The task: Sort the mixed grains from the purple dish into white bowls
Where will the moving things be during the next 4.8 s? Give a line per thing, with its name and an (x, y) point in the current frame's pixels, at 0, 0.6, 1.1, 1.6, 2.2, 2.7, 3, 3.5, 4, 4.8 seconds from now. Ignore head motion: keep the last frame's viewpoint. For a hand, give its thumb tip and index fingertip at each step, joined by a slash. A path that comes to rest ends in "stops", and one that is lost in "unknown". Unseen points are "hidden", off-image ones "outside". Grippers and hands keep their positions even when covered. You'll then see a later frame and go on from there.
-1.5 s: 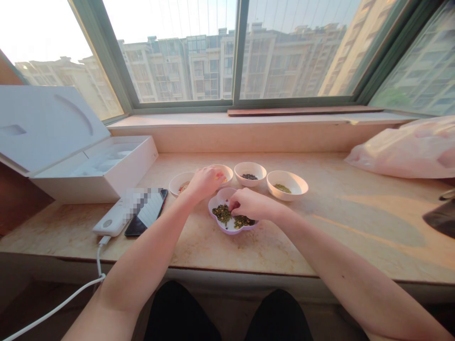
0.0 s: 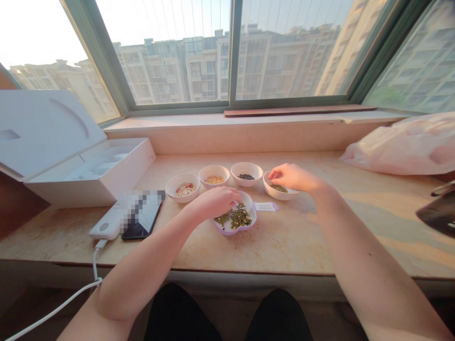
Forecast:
left hand: (233, 203)/(238, 210) (238, 207)/(236, 212) (221, 179)/(222, 182) (211, 172)/(212, 174) (215, 178)/(217, 178) (215, 173)/(216, 174) (212, 171)/(214, 173) (234, 175)/(236, 176) (228, 174)/(230, 178) (211, 175)/(212, 184)
right hand: (272, 182)/(269, 183) (268, 180)/(266, 181) (260, 175)/(257, 178) (223, 218)/(219, 221) (223, 225)/(222, 228) (219, 212)/(224, 218) (219, 203)/(222, 211) (230, 173)/(234, 182) (228, 178)/(230, 184) (224, 203)/(223, 211)

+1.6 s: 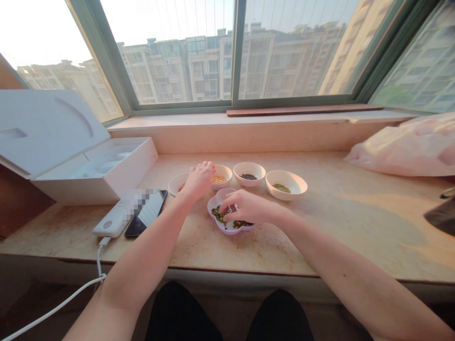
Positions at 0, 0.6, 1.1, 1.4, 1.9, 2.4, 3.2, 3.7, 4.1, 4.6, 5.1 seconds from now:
left hand: (213, 171)/(214, 173) (217, 177)/(220, 178) (217, 173)/(218, 173) (215, 170)/(217, 173) (236, 175)/(239, 175) (231, 174)/(232, 177) (213, 175)/(214, 184) (215, 174)/(218, 179) (236, 176)/(241, 175) (227, 172)/(229, 176) (212, 177)/(213, 187)
right hand: (225, 218)/(221, 221) (225, 224)/(224, 227) (221, 212)/(226, 218) (221, 202)/(224, 211) (232, 173)/(236, 181) (230, 178)/(233, 183) (226, 203)/(225, 211) (226, 197)/(227, 202) (235, 173)/(236, 180) (227, 190)/(227, 191) (223, 217)/(228, 212)

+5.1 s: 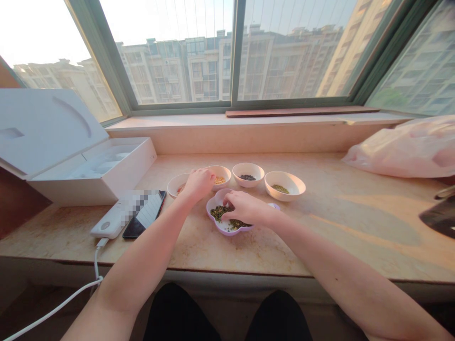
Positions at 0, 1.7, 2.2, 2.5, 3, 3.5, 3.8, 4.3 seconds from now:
pinch of green mung beans: hidden (264, 172) (273, 178) (274, 179) hidden hidden hidden hidden
left hand: (211, 178)/(212, 188) (239, 225)/(237, 217) (237, 225)/(243, 220) (238, 218)/(241, 222) (238, 212)/(235, 218) (214, 177)/(215, 181) (212, 176)/(213, 185) (216, 177)/(217, 183)
right hand: (222, 218)/(227, 213) (266, 175)/(261, 173) (276, 181)/(271, 181) (276, 183)/(271, 182) (269, 178)/(269, 180) (236, 201)/(233, 200) (228, 231)/(226, 216) (228, 220)/(229, 221)

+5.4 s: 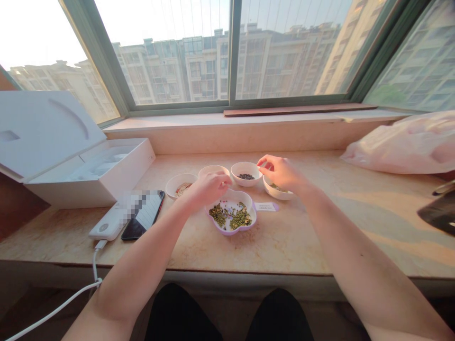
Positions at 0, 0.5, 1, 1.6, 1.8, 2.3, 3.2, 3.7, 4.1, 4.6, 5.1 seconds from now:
pinch of green mung beans: (259, 168) (274, 176) (273, 177) hidden hidden hidden hidden hidden hidden hidden hidden
pinch of green mung beans: hidden hidden hidden hidden hidden hidden (226, 217) (225, 211) (232, 190) (271, 169) (276, 179)
left hand: (225, 186)/(231, 190) (220, 205)/(228, 213) (226, 209)/(233, 215) (241, 220)/(244, 228) (240, 217)/(242, 226) (228, 184)/(229, 192) (214, 176)/(215, 186) (215, 177)/(216, 184) (218, 176)/(223, 179) (225, 215)/(229, 222) (226, 219)/(228, 224)
right hand: (259, 170)/(257, 171) (278, 180)/(271, 180) (274, 180)/(272, 181) (269, 176)/(270, 180) (268, 176)/(269, 179) (253, 175)/(253, 179) (229, 221)/(229, 224) (231, 212)/(222, 216) (236, 192)/(229, 195) (274, 172)/(269, 173) (278, 183)/(275, 183)

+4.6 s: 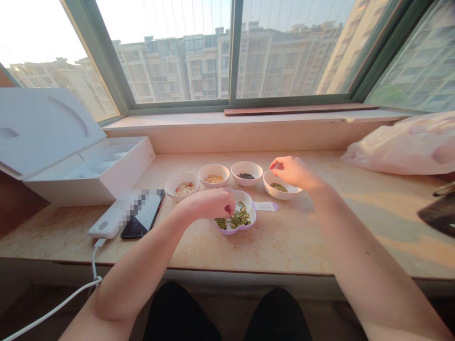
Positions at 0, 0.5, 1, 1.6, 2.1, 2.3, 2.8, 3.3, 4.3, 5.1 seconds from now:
pinch of green mung beans: (272, 169) (276, 178) hidden hidden hidden hidden hidden hidden hidden hidden
pinch of green mung beans: hidden hidden hidden hidden hidden hidden (221, 207) (225, 194) (265, 166) (268, 173)
left hand: (225, 215)/(228, 221) (225, 218)/(227, 223) (225, 220)/(226, 224) (221, 177)/(220, 182) (208, 172)/(210, 178) (209, 173)/(211, 178) (210, 175)/(213, 179) (215, 174)/(218, 178) (226, 208)/(232, 214) (228, 219)/(226, 225)
right hand: (274, 172)/(270, 173) (278, 182)/(276, 183) (274, 179)/(275, 182) (246, 186)/(246, 188) (219, 229)/(224, 213) (217, 221)/(224, 212) (222, 209)/(225, 213) (227, 197)/(226, 196) (268, 171)/(262, 167) (270, 176)/(267, 177)

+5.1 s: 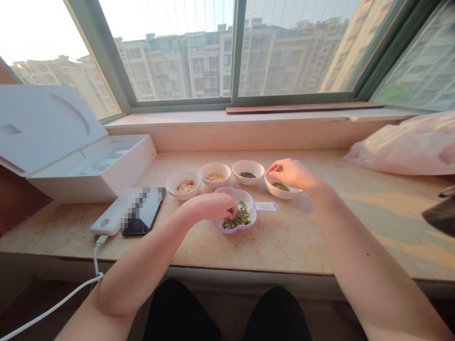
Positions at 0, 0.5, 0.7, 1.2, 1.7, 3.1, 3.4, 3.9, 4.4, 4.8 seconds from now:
left hand: (228, 218)/(226, 224) (233, 203)/(229, 209) (237, 192)/(233, 201) (241, 175)/(234, 185) (228, 212)/(227, 219) (227, 214)/(226, 220) (225, 214)/(222, 219) (219, 176)/(219, 180) (214, 173)/(216, 174) (217, 173)/(218, 174)
right hand: (271, 175)/(269, 176) (267, 169)/(265, 171) (257, 169)/(256, 171) (228, 185)/(234, 183) (267, 165)/(264, 170) (266, 171)/(267, 176) (259, 175)/(259, 179) (227, 207)/(222, 205) (222, 209)/(222, 211) (227, 205)/(221, 209)

